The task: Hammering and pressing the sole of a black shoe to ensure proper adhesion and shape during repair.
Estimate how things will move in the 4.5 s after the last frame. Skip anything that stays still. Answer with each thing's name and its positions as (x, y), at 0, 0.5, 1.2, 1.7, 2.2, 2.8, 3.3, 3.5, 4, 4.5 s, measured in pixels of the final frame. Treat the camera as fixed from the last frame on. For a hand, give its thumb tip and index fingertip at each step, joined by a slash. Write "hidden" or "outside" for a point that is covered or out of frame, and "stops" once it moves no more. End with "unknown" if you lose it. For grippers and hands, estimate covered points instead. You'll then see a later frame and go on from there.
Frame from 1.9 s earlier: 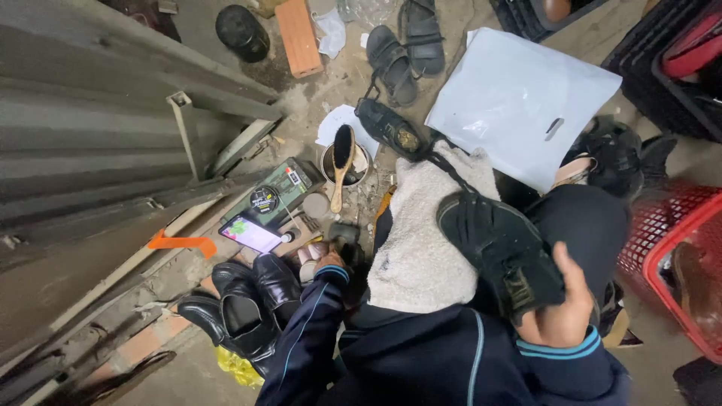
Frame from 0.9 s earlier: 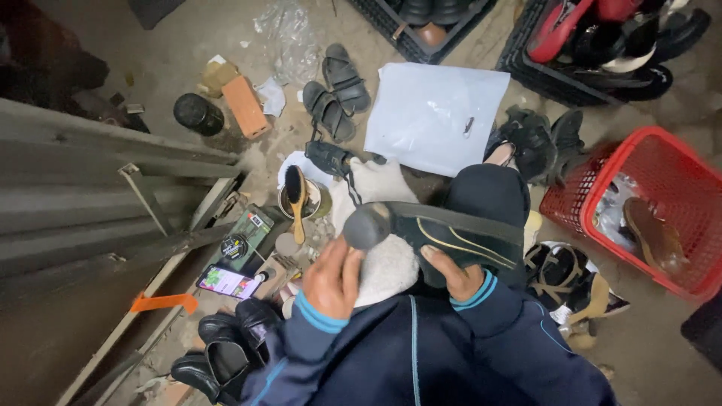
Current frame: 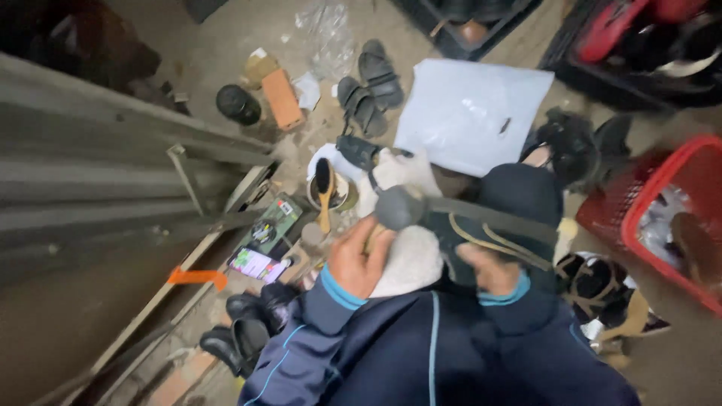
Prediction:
black suede sneaker with gold stripe: (479, 237) (485, 238) (440, 239) (432, 232) (410, 237) (403, 231) (407, 223) (406, 205) (428, 205) (403, 179)
rubber mallet with wooden handle: (397, 211) (383, 248) (372, 286) (369, 253) (350, 216) (306, 196) (303, 194) (312, 200) (333, 221) (329, 233)
left hand: (392, 230)/(386, 221) (370, 271)/(358, 235) (365, 310)/(342, 267) (369, 272)/(350, 231) (349, 240)/(327, 201) (315, 217)/(326, 227) (311, 210)/(319, 241) (317, 213)/(331, 246) (332, 242)/(340, 260) (331, 258)/(331, 246)
right hand: (469, 249)/(477, 227) (487, 240)/(481, 228) (439, 253)/(425, 213) (446, 240)/(455, 192) (416, 230)/(422, 194) (403, 218)/(409, 182) (397, 218)/(402, 204) (401, 231)/(386, 208) (391, 248)/(402, 226) (390, 252)/(410, 254)

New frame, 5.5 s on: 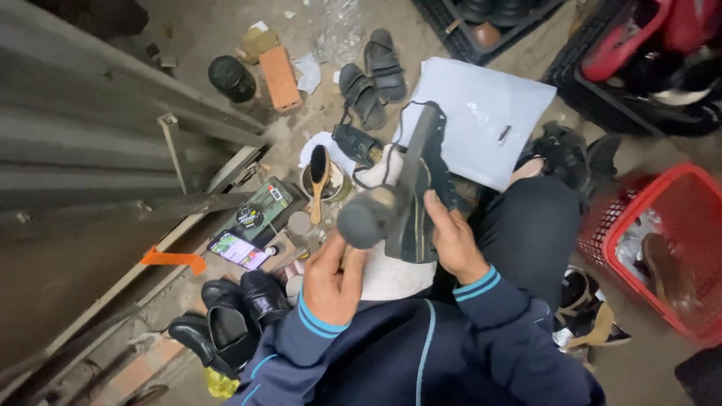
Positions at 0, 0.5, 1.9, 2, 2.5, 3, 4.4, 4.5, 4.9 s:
black suede sneaker with gold stripe: (420, 186) (422, 196) (414, 233) (413, 231) (415, 234) (412, 237) (430, 236) (424, 230) (450, 228)
rubber mallet with wooden handle: (367, 220) (361, 212) (362, 214) (358, 218) (334, 208) (318, 193) (341, 206) (326, 198) (336, 226)
left hand: (358, 243)/(365, 226) (359, 237)/(359, 244) (356, 239)/(362, 222) (351, 241)/(350, 216) (335, 236)/(339, 242) (320, 220)/(329, 228) (334, 221)/(328, 261) (323, 213)/(313, 251) (326, 244)/(317, 269)
right hand: (428, 201)/(431, 202) (438, 199)/(462, 247) (428, 228)/(404, 208) (425, 238)/(408, 217) (425, 247)/(410, 222) (430, 271)/(427, 265) (458, 202)/(408, 207) (456, 194)/(408, 198) (417, 277)/(412, 264)

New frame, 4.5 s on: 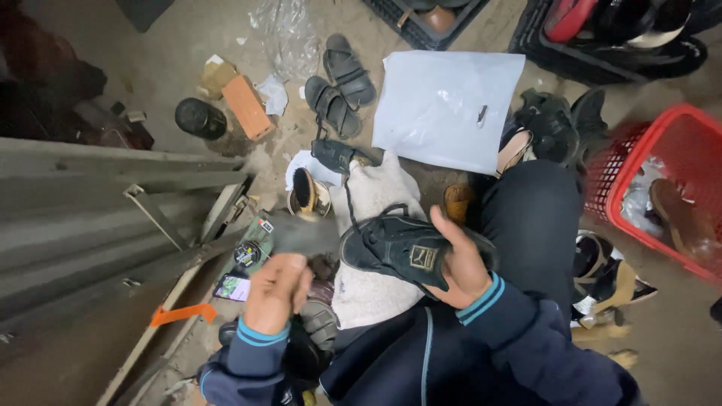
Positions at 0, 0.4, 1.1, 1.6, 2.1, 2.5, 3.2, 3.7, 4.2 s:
black suede sneaker with gold stripe: (408, 250) (434, 243) (533, 203) (421, 207) (420, 215) (429, 229) (426, 258) (429, 261) (416, 243)
rubber mallet with wooden handle: (302, 239) (319, 265) (282, 277) (370, 256) (377, 256) (396, 268) (408, 311) (375, 222) (390, 244)
left hand: (302, 256)/(301, 296) (312, 287)/(308, 313) (297, 322)/(257, 240) (394, 269)/(355, 233) (399, 265)/(358, 230) (431, 274)/(374, 239) (435, 323)/(403, 286) (397, 229)/(372, 210) (412, 251)/(376, 224)
right hand: (432, 209)/(386, 219) (411, 299)/(401, 291) (499, 267)/(483, 248) (435, 233)/(431, 201) (428, 233)/(414, 210) (457, 225)/(426, 203) (444, 249)/(436, 205) (427, 250)/(407, 220) (426, 243)/(429, 201)

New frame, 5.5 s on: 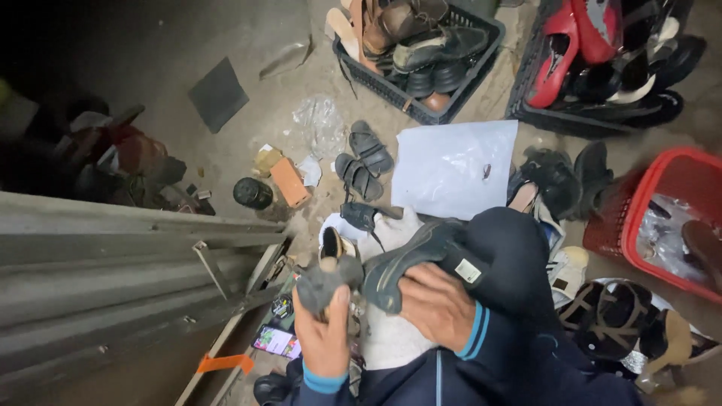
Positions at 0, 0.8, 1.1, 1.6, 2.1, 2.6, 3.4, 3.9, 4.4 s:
black suede sneaker with gold stripe: (417, 265) (441, 237) (448, 236) (431, 241) (416, 243) (417, 276) (418, 274) (417, 274) (415, 289)
rubber mallet with wooden handle: (327, 285) (382, 288) (394, 280) (391, 285) (378, 284) (357, 254) (352, 264) (341, 261) (330, 269)
left hand: (341, 291)/(321, 270) (403, 299)/(375, 273) (420, 288)/(390, 264) (416, 295)/(380, 265) (394, 292)/(368, 271) (377, 258)/(345, 242) (366, 268)/(347, 255) (353, 264)/(339, 246) (335, 269)/(325, 256)
right hand: (389, 302)/(387, 301) (427, 282)/(441, 275) (440, 253)/(443, 227) (432, 255)/(418, 229) (405, 248)/(391, 224) (406, 273)/(395, 245) (408, 290)/(403, 268) (412, 303)/(403, 265) (412, 321)/(395, 282)

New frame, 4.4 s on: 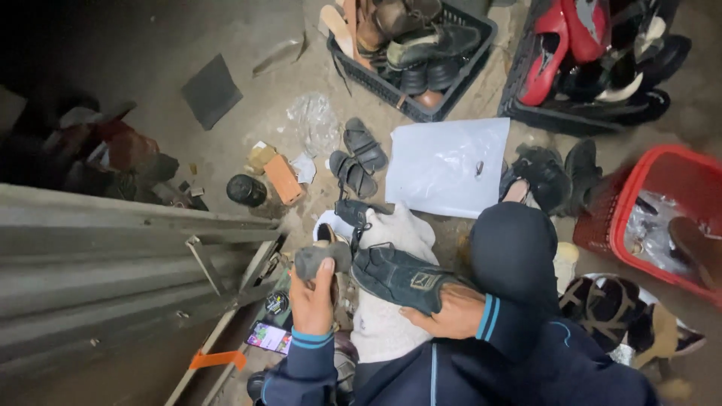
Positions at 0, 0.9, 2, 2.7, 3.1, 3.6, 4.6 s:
black suede sneaker with gold stripe: (406, 282) (405, 287) (439, 267) (439, 255) (410, 277) (408, 282) (414, 279)
rubber mallet with wooden handle: (322, 263) (315, 270) (365, 275) (373, 292) (374, 298) (367, 250) (367, 225)
left hand: (326, 263)/(317, 250) (317, 272)/(304, 250) (385, 289)/(360, 254) (390, 305)/(368, 274) (391, 308)/(367, 281) (391, 256)/(363, 237) (388, 228)/(364, 221)
right hand: (403, 313)/(386, 275) (406, 263)/(377, 262) (395, 320)/(386, 278) (441, 262)/(431, 233) (420, 264)/(427, 233) (416, 276)/(408, 244) (409, 268)/(405, 234)

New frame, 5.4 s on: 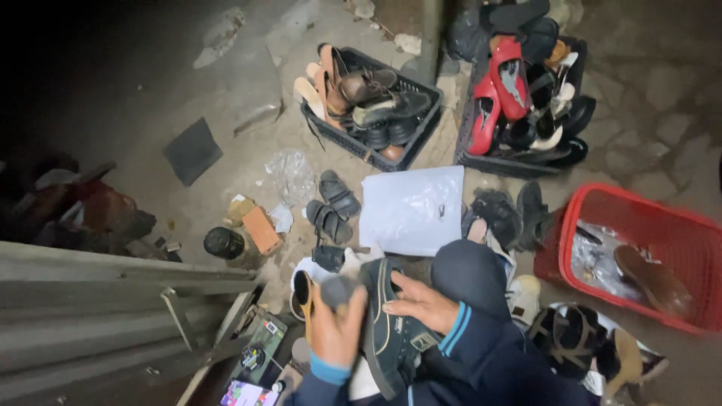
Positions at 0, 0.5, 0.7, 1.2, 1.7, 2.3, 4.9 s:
black suede sneaker with gold stripe: (387, 327) (389, 328) (389, 328) (382, 284) (384, 290) (347, 287) (356, 305)
rubber mallet with wooden handle: (340, 292) (347, 305) (341, 294) (321, 299) (312, 313) (284, 336) (292, 341)
left hand: (359, 291)/(339, 282) (367, 306)/(326, 288) (362, 297)/(322, 277) (335, 302)/(318, 286) (320, 317)/(300, 304) (294, 339)/(274, 330) (301, 348)/(285, 326)
right hand: (389, 304)/(395, 274) (390, 309)/(387, 275) (390, 310)/(395, 276) (360, 307)/(357, 283) (353, 321)/(380, 323) (324, 337)/(334, 348) (324, 371)/(351, 357)

